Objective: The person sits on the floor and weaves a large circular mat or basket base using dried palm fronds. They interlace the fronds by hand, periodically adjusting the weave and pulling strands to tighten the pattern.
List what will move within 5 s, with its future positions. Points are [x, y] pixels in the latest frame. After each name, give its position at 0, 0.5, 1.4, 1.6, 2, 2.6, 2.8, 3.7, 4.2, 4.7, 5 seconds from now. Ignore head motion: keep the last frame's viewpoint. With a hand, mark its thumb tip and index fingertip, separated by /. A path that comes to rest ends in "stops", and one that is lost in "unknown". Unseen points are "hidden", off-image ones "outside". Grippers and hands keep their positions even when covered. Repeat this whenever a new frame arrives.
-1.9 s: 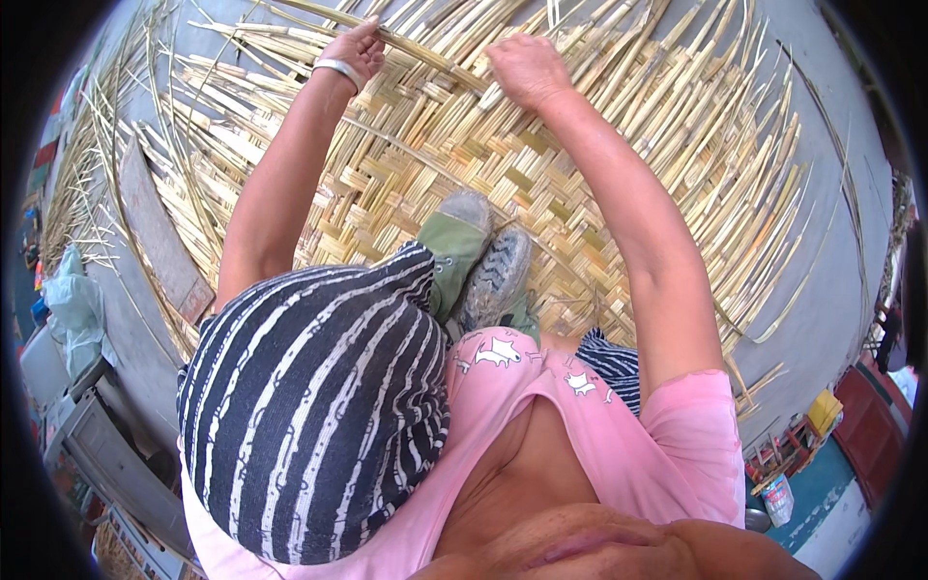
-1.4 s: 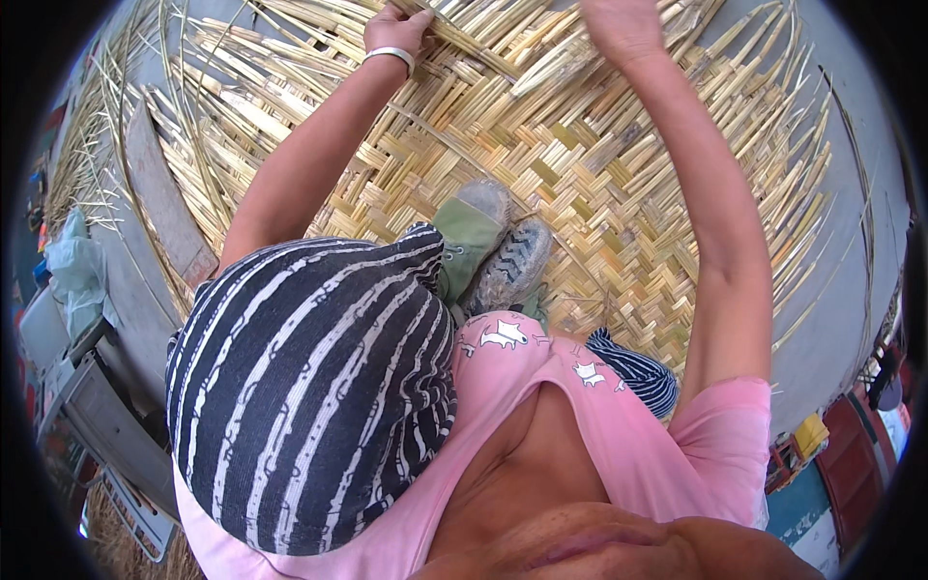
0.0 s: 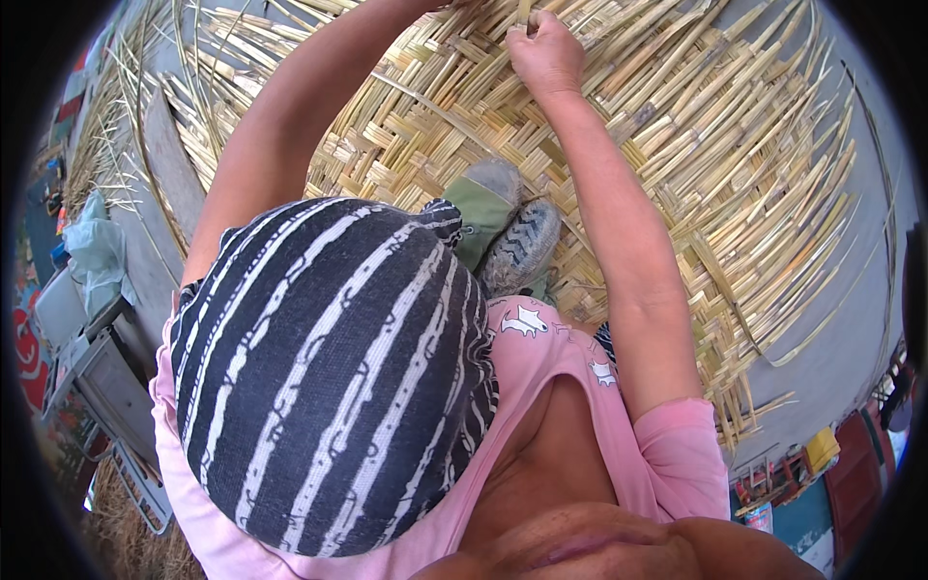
left hand: outside outside [523, 9]/[510, 3] [526, 5]/[518, 4] outside outside outside outside outside outside outside
right hand: [515, 30]/[527, 25] [514, 33]/[528, 28] [524, 31]/[535, 30] [526, 32]/[536, 33] [515, 32]/[526, 24] [511, 39]/[520, 26] [511, 39]/[520, 28] [513, 39]/[518, 29] [507, 45]/[503, 31] [505, 42]/[506, 26] [518, 47]/[516, 23]

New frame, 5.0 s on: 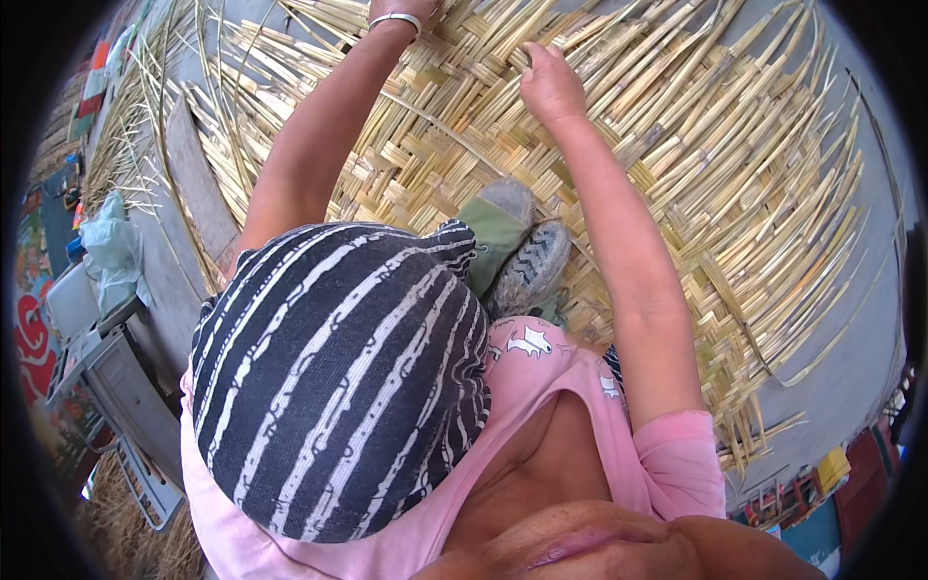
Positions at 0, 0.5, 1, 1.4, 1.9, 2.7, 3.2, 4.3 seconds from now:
long dried frond strip: [741, 323] [741, 323] [741, 323] [741, 323] [741, 323] [759, 355] [756, 330] [763, 545]
left hand: outside [425, 2]/[414, 4] [462, 57]/[463, 43] [452, 57]/[465, 41] [451, 57]/[446, 43] [428, 46]/[427, 34] [426, 53]/[421, 42] [804, 490]/[820, 491]
right hand: [527, 69]/[524, 46] [526, 81]/[521, 59] [521, 90]/[519, 65] [531, 130]/[523, 101] [659, 223]/[674, 211] [775, 339]/[768, 347] [779, 366]/[779, 363] [767, 493]/[778, 485]

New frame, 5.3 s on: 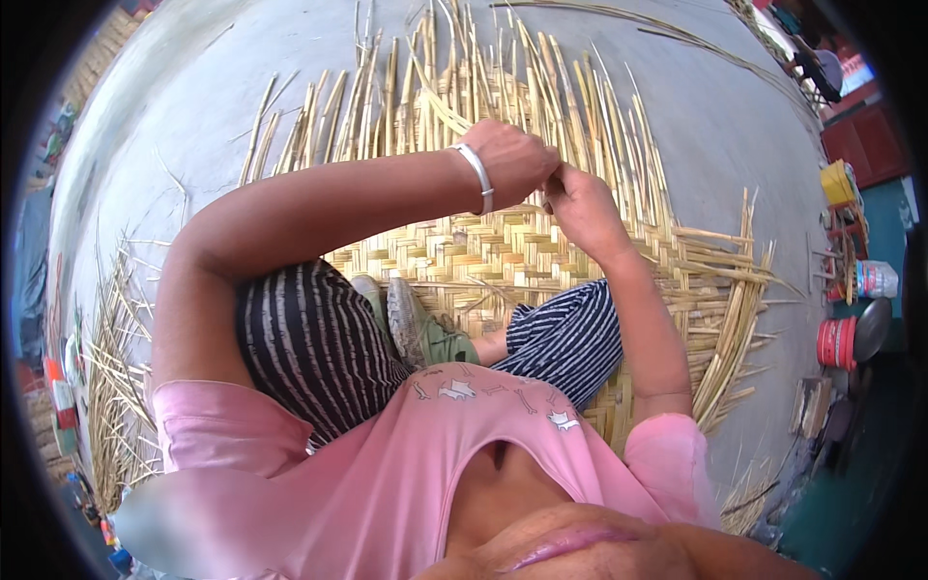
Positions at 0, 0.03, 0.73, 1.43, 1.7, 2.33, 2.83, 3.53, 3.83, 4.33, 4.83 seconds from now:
long dried frond strip: [548, 167] [544, 163] [544, 139] [547, 142] [549, 143] [680, 291] [639, 201] [529, 257] [496, 259] [461, 263] [547, 248]
left hand: [526, 170]/[524, 169] [526, 165]/[523, 162] [483, 135]/[486, 132] [497, 137]/[489, 134] [492, 135]/[487, 131] [611, 153]/[614, 146] [533, 147]/[501, 134] [428, 257]/[410, 255] [406, 262]/[395, 251] [302, 270]/[301, 260] [512, 214]/[513, 200]
right hand: [540, 173]/[537, 180] [539, 166]/[537, 172] [524, 153]/[524, 149] [519, 155]/[520, 149] [519, 156]/[519, 156] [658, 133]/[709, 98] [681, 193]/[665, 175] [665, 258]/[652, 252] [663, 268]/[656, 263] [664, 266]/[653, 263] [606, 214]/[604, 212]

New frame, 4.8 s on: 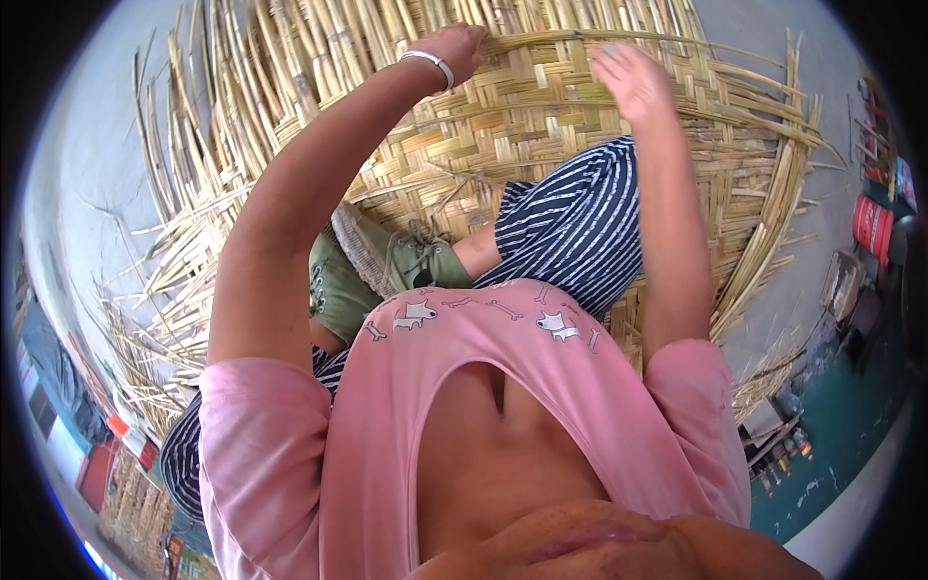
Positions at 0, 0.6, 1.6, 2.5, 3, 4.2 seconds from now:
long dried frond strip: [580, 35] [476, 19] hidden hidden hidden [594, 18]
left hand: [479, 56]/[477, 35] [458, 32]/[445, 35] [456, 10]/[459, 15] outside/[480, 16] [465, 5]/[483, 19] [480, 25]/[478, 29]
right hand: [623, 44]/[619, 40] [560, 3]/outside outside outside outside [613, 15]/[614, 15]

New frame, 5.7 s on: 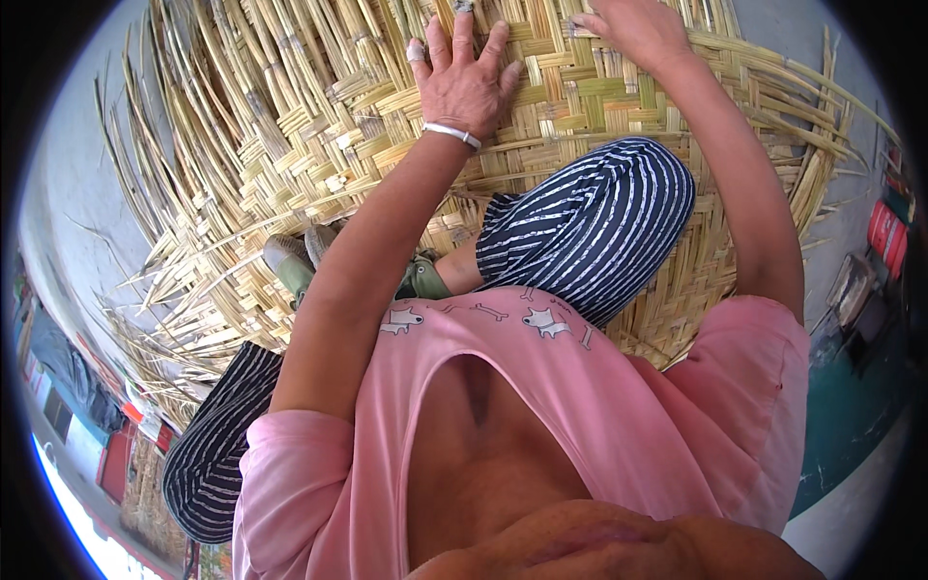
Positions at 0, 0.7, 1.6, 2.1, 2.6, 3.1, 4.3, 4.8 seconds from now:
long dried frond strip: [696, 41] [683, 3] [637, 27] [709, 30] outside outside [629, 1] outside
left hand: [517, 64]/[497, 22] [476, 77]/[432, 33] [480, 55]/[459, 22] [620, 31]/[603, 14] [600, 2]/outside [605, 6]/outside [610, 18]/[594, 14] [614, 17]/[596, 12]
right hand: [582, 22]/[613, 25] outside [654, 14]/[659, 16] [696, 36]/[691, 22] outside outside outside outside

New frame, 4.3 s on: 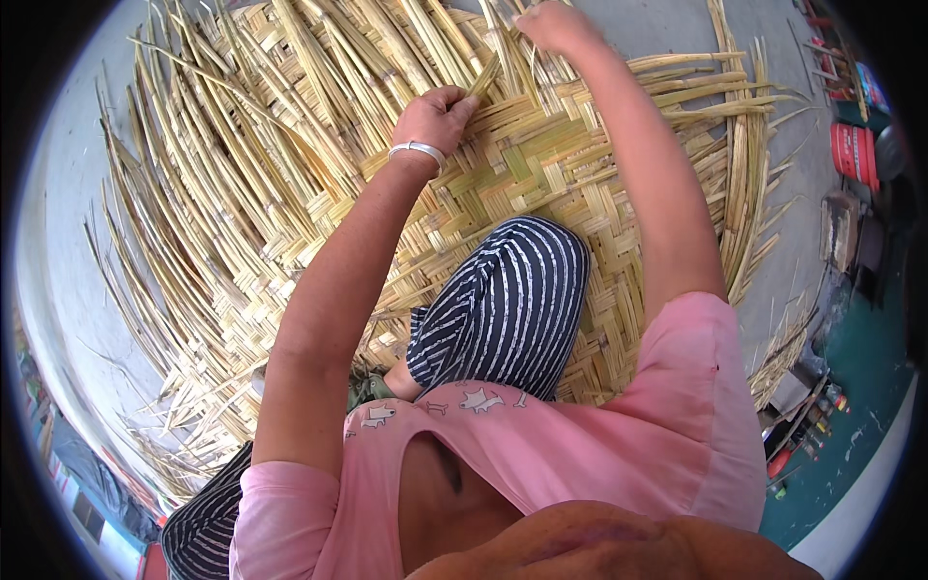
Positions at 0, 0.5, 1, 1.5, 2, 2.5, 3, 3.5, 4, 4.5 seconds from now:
long dried frond strip: [487, 72] [524, 43] [604, 55] [590, 59] [515, 58] [536, 58] [519, 65] [512, 76] [519, 91] [488, 108]
left hand: [474, 101]/[464, 100] [475, 99]/[465, 98] [477, 109]/[465, 96] [493, 154]/[472, 108] [492, 90]/[481, 77] [499, 82]/[486, 78] [494, 78]/[481, 75] [486, 80]/[472, 77] [477, 94]/[474, 85] [419, 135]/[399, 133]
right hand: [524, 25]/[534, 27] [551, 9]/[547, 14] [573, 59]/[577, 63] [560, 72]/[561, 76] [545, 25]/[542, 27] [557, 38]/[544, 47] [539, 34]/[533, 41] [546, 43]/[541, 45] [554, 64]/[554, 68] [553, 67]/[549, 71]

